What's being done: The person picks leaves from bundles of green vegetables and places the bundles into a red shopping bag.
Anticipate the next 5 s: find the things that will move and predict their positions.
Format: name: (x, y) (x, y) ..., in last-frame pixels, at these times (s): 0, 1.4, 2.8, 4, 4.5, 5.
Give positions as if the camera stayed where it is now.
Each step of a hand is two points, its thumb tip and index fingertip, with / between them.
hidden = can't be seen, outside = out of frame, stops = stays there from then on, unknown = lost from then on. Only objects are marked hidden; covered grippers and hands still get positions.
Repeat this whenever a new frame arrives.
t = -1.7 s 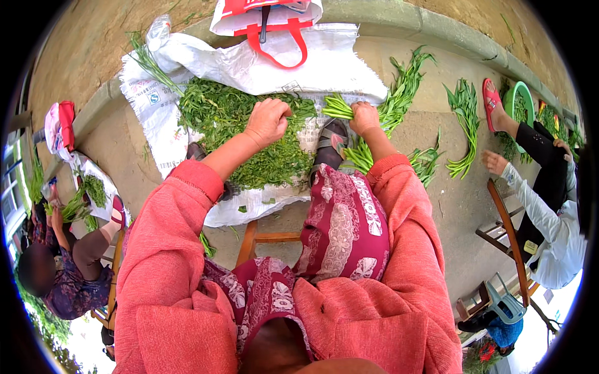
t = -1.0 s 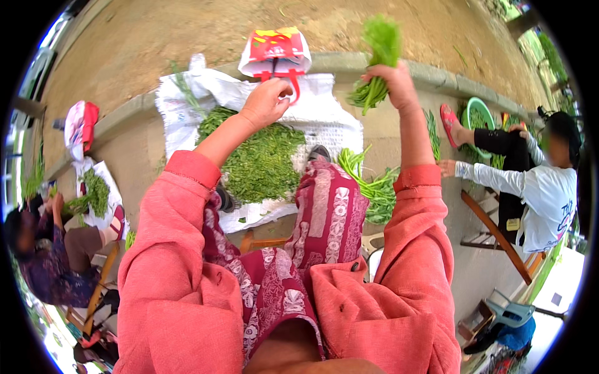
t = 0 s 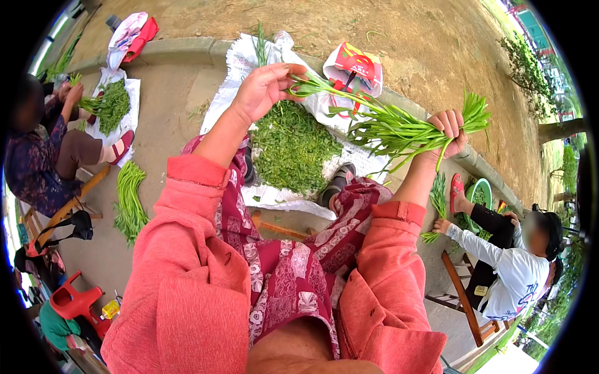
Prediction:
bunch of green water spinach stems: (407, 129) (413, 137) (412, 138) (426, 146) (424, 143) (421, 140)
left hand: (284, 66)/(303, 69) (347, 105)/(353, 94) (339, 112)/(340, 120) (337, 73)/(340, 72) (331, 71)/(336, 70) (336, 96)/(337, 94)

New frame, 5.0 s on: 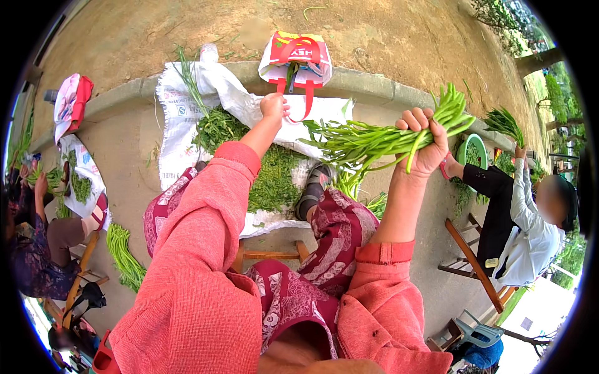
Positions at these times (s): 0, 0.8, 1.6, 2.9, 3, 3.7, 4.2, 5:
bunch of green water spinach stems: (386, 140) (396, 147) (390, 146) (383, 132) (372, 131) (354, 122) (276, 124) (309, 131)
left hand: (281, 97)/(283, 93) (287, 76)/(282, 70) (288, 62)/(288, 55) (304, 86)/(306, 83) (314, 112)/(318, 112) (274, 112)/(281, 108) (242, 103)/(275, 97) (214, 98)/(224, 85)
right hand: (436, 125)/(431, 116) (444, 133)/(439, 128) (440, 129)/(435, 128) (431, 120)/(427, 111) (419, 118)/(415, 109) (371, 96)/(361, 99) (269, 120)/(253, 115) (313, 96)/(310, 99)

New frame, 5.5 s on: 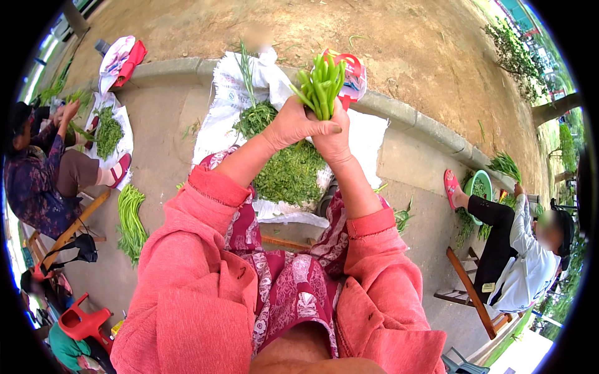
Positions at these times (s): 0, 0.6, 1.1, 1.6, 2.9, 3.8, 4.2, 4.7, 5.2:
bunch of green water spinach stems: (320, 93) (314, 91) (314, 100) (313, 104) (314, 108) (307, 112) (310, 106) stops
left hand: (338, 129)/(334, 99) (333, 113)/(336, 92) (321, 116)/(321, 105) (308, 118)/(310, 107) (305, 123)/(306, 115) (314, 132)/(313, 124) (307, 124)/(305, 114) (306, 124)/(304, 116) (311, 125)/(310, 117)
right hand: (309, 110)/(316, 93) (297, 123)/(302, 96) (367, 102)/(368, 96) (346, 113)/(346, 105) (347, 110)/(351, 113) (348, 113)/(348, 103) (345, 112)/(344, 108) (338, 111)/(344, 112) (347, 107)/(349, 109)

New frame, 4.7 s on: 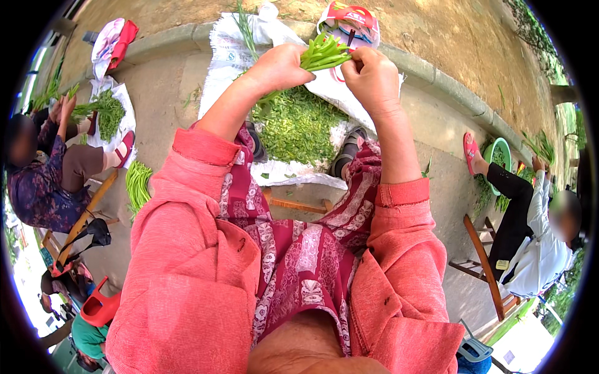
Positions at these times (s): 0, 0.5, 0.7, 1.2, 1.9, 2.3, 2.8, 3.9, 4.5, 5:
bunch of green water spinach stems: (315, 57) (318, 55) (322, 56) (302, 64) (306, 64) (307, 67) (306, 66) (292, 61) (296, 62) (303, 63)
left hand: (312, 77)/(310, 68) (318, 78)/(317, 69) (318, 77)/(317, 69) (317, 85)/(313, 76) (320, 87)/(321, 74) (313, 86)/(317, 73) (302, 80)/(305, 70) (313, 74)/(309, 68) (311, 79)/(311, 68) (311, 84)/(307, 75)
right hand: (348, 60)/(355, 62) (358, 56)/(360, 58) (365, 55)/(366, 56) (378, 52)/(375, 56) (357, 63)/(362, 54) (359, 70)/(358, 65) (348, 80)/(350, 79) (391, 61)/(388, 65) (349, 63)/(352, 47) (345, 75)/(346, 74)

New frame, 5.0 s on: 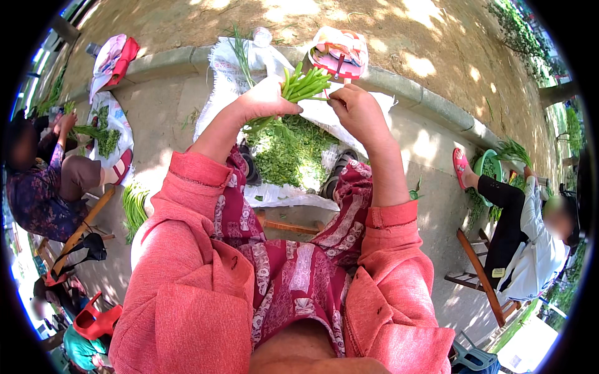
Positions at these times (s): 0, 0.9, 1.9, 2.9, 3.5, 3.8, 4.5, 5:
bunch of green water spinach stems: (295, 91) (294, 90) (252, 81) (250, 88) (287, 79) (310, 82) (321, 99) (308, 99)
left hand: (302, 111)/(299, 102) (308, 109)/(304, 101) (247, 45)/(255, 50) (242, 64)/(249, 69) (299, 57)/(305, 59) (327, 66)/(331, 66) (324, 80)/(339, 70) (312, 66)/(325, 73)
right hand: (334, 101)/(334, 100) (338, 93)/(341, 94) (329, 129)/(327, 120) (368, 85)/(368, 78) (320, 94)/(331, 75) (300, 115)/(309, 82) (325, 108)/(308, 96) (324, 97)/(310, 78)

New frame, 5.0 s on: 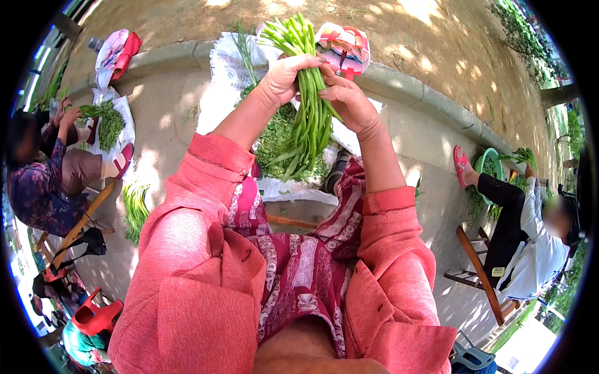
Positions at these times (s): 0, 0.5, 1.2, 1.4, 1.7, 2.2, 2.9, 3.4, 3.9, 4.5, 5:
bunch of green water spinach stems: (310, 92) (290, 73) (308, 79) (314, 81) (315, 82) (315, 89) (310, 89) (314, 91) (314, 90) (280, 72) (272, 67)
left hand: (314, 60)/(327, 67) (305, 49)/(303, 48) (334, 81)/(333, 74) (339, 95)/(343, 81) (339, 95)/(343, 83) (339, 99)/(340, 92) (334, 85)/(332, 80) (343, 95)/(340, 88) (341, 89)/(335, 85) (298, 43)/(296, 49) (273, 28)/(270, 35)
right hand: (325, 89)/(312, 71) (313, 99)/(317, 92) (339, 73)/(343, 65) (331, 79)/(335, 72) (334, 79)/(336, 73) (345, 75)/(345, 72) (337, 74)/(343, 75) (340, 73)/(342, 74) (347, 72)/(347, 70) (358, 72)/(359, 67) (342, 74)/(339, 70)

